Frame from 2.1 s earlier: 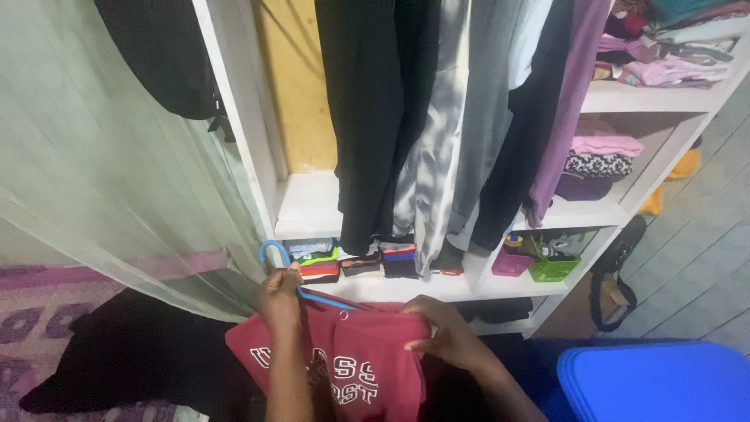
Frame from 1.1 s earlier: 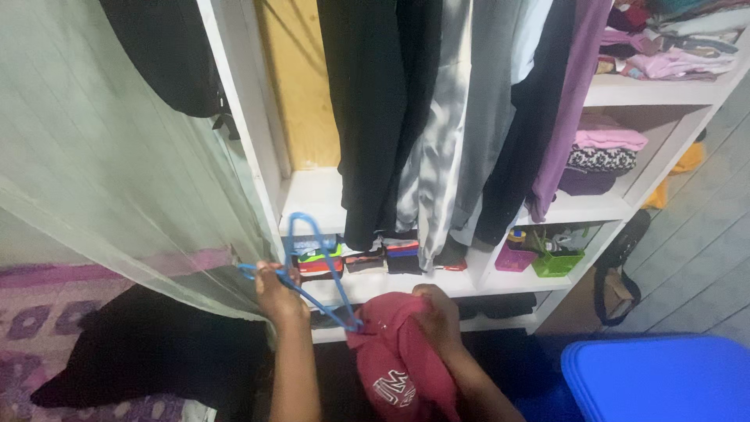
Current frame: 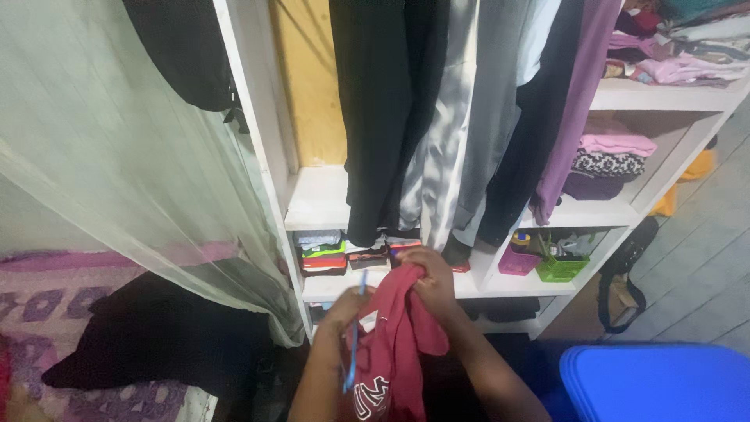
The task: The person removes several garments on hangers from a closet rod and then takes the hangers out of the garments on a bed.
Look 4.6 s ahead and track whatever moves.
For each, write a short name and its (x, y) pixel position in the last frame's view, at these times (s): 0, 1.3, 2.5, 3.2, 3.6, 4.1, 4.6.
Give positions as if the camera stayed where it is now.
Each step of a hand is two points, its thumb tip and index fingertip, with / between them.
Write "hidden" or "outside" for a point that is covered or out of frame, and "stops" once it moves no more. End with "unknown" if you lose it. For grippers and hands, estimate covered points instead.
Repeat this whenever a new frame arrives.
maroon lettered hoodie: (389, 346) (378, 318) (367, 336) (342, 336) (340, 354) (328, 342) (248, 355)
blue plastic hanger: (354, 338) (341, 342) (373, 308) (352, 310) (327, 306) (283, 367) (255, 385)
left hand: (374, 298)/(377, 298) (352, 288)/(355, 275) (360, 246)/(358, 241) (317, 249)/(318, 249) (285, 272)/(280, 270) (251, 328)/(229, 315) (215, 343)/(202, 321)
right hand: (401, 271)/(406, 259) (407, 271)/(398, 240) (359, 326)/(380, 274) (317, 317)/(328, 292) (334, 333)/(340, 318) (324, 321)/(321, 299) (235, 349)/(222, 340)

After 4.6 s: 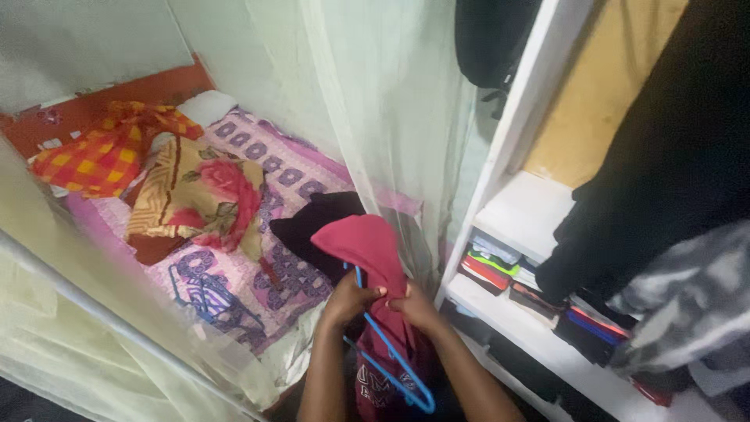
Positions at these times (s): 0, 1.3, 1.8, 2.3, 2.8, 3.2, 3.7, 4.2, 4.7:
maroon lettered hoodie: (384, 311) (336, 244) (322, 240) (310, 250) (307, 254) (320, 257) stops
blue plastic hanger: (377, 340) (317, 264) (290, 258) (284, 265) (252, 287) (202, 307) (202, 307) (202, 307) hidden
left hand: (384, 292)/(381, 265) (279, 206)/(270, 200) (255, 209)/(246, 207) (246, 221)/(248, 233) (226, 245)/(224, 250) (232, 242)/(226, 245) (274, 247)/(277, 246) (345, 248)/(350, 251) (407, 248)/(413, 251)
right hand: (387, 304)/(381, 289) (341, 214)/(341, 200) (322, 194)/(315, 186) (289, 200)/(295, 180) (280, 221)/(282, 220) (287, 231)/(286, 230) (305, 245)/(307, 242) (360, 256)/(358, 257) (408, 253)/(408, 250)

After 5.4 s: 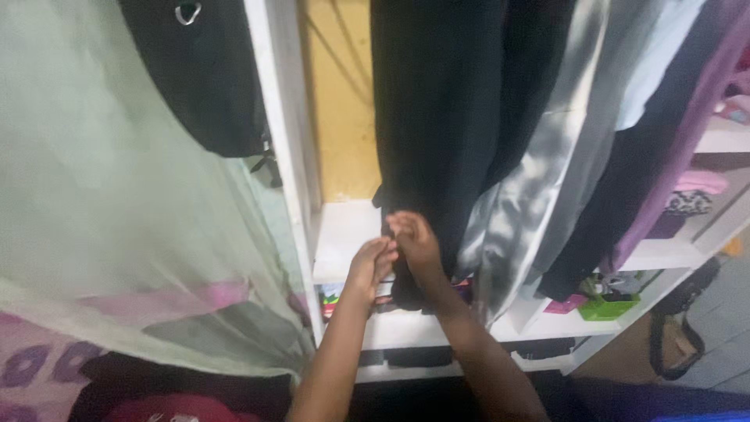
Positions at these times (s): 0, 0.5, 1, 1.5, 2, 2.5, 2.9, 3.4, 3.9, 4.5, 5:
black zip hoodie: (431, 129) (431, 129) (428, 93) (416, 57) (438, 56) (467, 107) (494, 148) (551, 224) (576, 311) (625, 374) outside
blue plastic hanger: hidden outside outside outside outside outside outside (605, 62) (624, 167) (678, 261) outside
left hand: (383, 243)/(386, 241) (428, 98)/(430, 97) outside/(406, 9) outside outside outside (480, 19)/outside (564, 105)/(558, 92) (535, 241)/(559, 229) (583, 326)/(572, 317) outside/(717, 283)
right hand: (398, 231)/(398, 217) (469, 90)/(475, 57) outside outside outside (526, 23)/(547, 18) (584, 90)/(611, 76) (661, 205)/(679, 198) (698, 301)/(714, 296) outside outside

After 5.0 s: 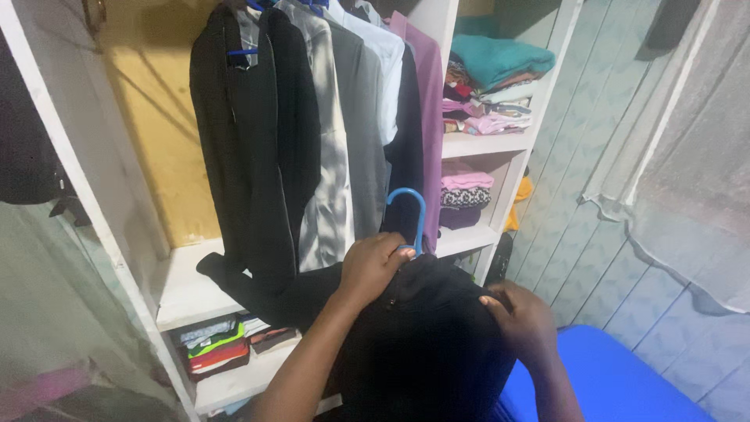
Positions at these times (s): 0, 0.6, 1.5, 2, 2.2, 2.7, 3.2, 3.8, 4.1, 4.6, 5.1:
black zip hoodie: (422, 346) (404, 364) (400, 334) (400, 305) (409, 295) (420, 332) (414, 366) (377, 386) (375, 397) (381, 404) (360, 415)
blue plastic hanger: (412, 244) (411, 262) (422, 242) (454, 194) (472, 171) (443, 223) (432, 261) (372, 292) (357, 312) (333, 289) (334, 310)
left hand: (415, 249)/(402, 254) (400, 270)/(385, 268) (381, 342)/(380, 347) (360, 380)/(356, 388) (362, 383)/(358, 389) (386, 342)/(386, 337) (428, 266)/(425, 263) (356, 275)/(353, 273) (335, 298)/(334, 303) (308, 281)/(310, 281) (313, 302)/(318, 302)
right hand: (483, 301)/(491, 293) (407, 282)/(412, 273) (419, 258)/(430, 249) (451, 212)/(477, 217) (467, 192)/(494, 198) (443, 240)/(460, 233) (427, 281)/(438, 272) (484, 288)/(482, 279) (485, 288)/(478, 280) (457, 295)/(453, 291) (367, 331)/(360, 319)

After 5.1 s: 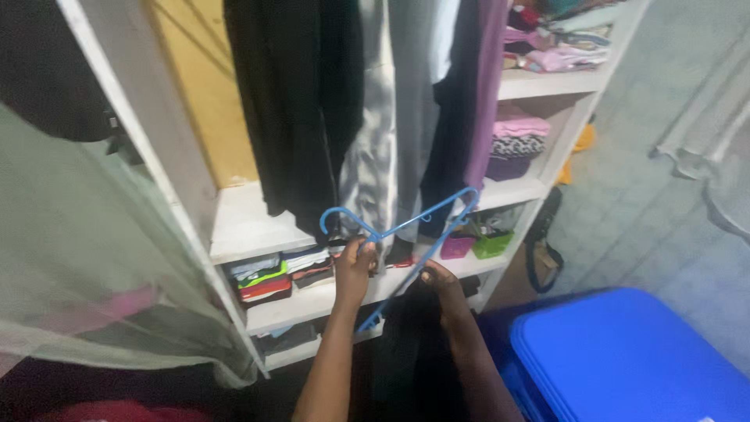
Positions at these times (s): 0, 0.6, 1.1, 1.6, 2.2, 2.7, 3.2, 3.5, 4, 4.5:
black zip hoodie: (412, 352) (353, 381) outside outside outside outside outside outside outside outside
blue plastic hanger: (398, 252) (296, 291) outside outside outside stops
left hand: (371, 243)/(375, 244) (281, 329)/(273, 318) outside outside outside outside outside outside outside outside
right hand: (424, 276)/(415, 264) (334, 294)/(329, 289) (196, 381)/(191, 371) outside outside outside outside outside outside outside

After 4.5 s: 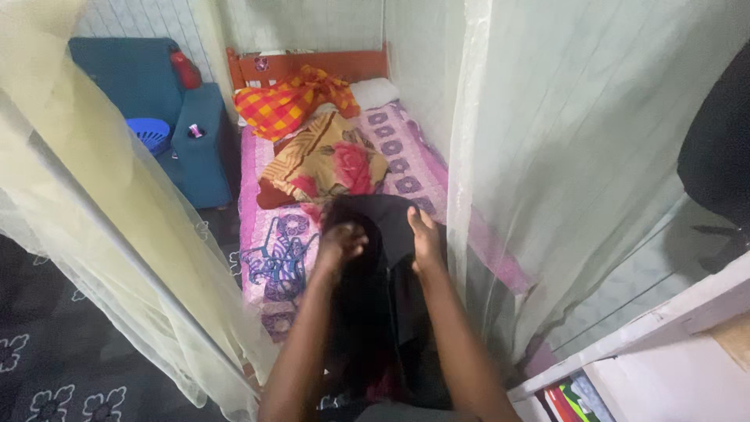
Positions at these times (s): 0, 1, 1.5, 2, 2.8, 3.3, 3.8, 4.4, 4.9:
black zip hoodie: (377, 287) (369, 321) (364, 331) (360, 328) (355, 339) (363, 327) (367, 336) (350, 352) (337, 381)
left hand: (343, 226)/(349, 224) (363, 256)/(360, 253) (364, 265)/(363, 256) (356, 265)/(354, 258) (355, 268)/(352, 267) (344, 267)/(343, 264) (346, 274)/(342, 265) (368, 278)/(369, 279) (350, 302)/(348, 307)
right hand: (414, 208)/(404, 207) (364, 254)/(361, 246) (361, 259)/(372, 250) (363, 259)/(375, 258) (363, 264)/(371, 266) (392, 253)/(396, 260) (391, 256)/(400, 259) (375, 285)/(368, 274) (392, 283)/(388, 285)

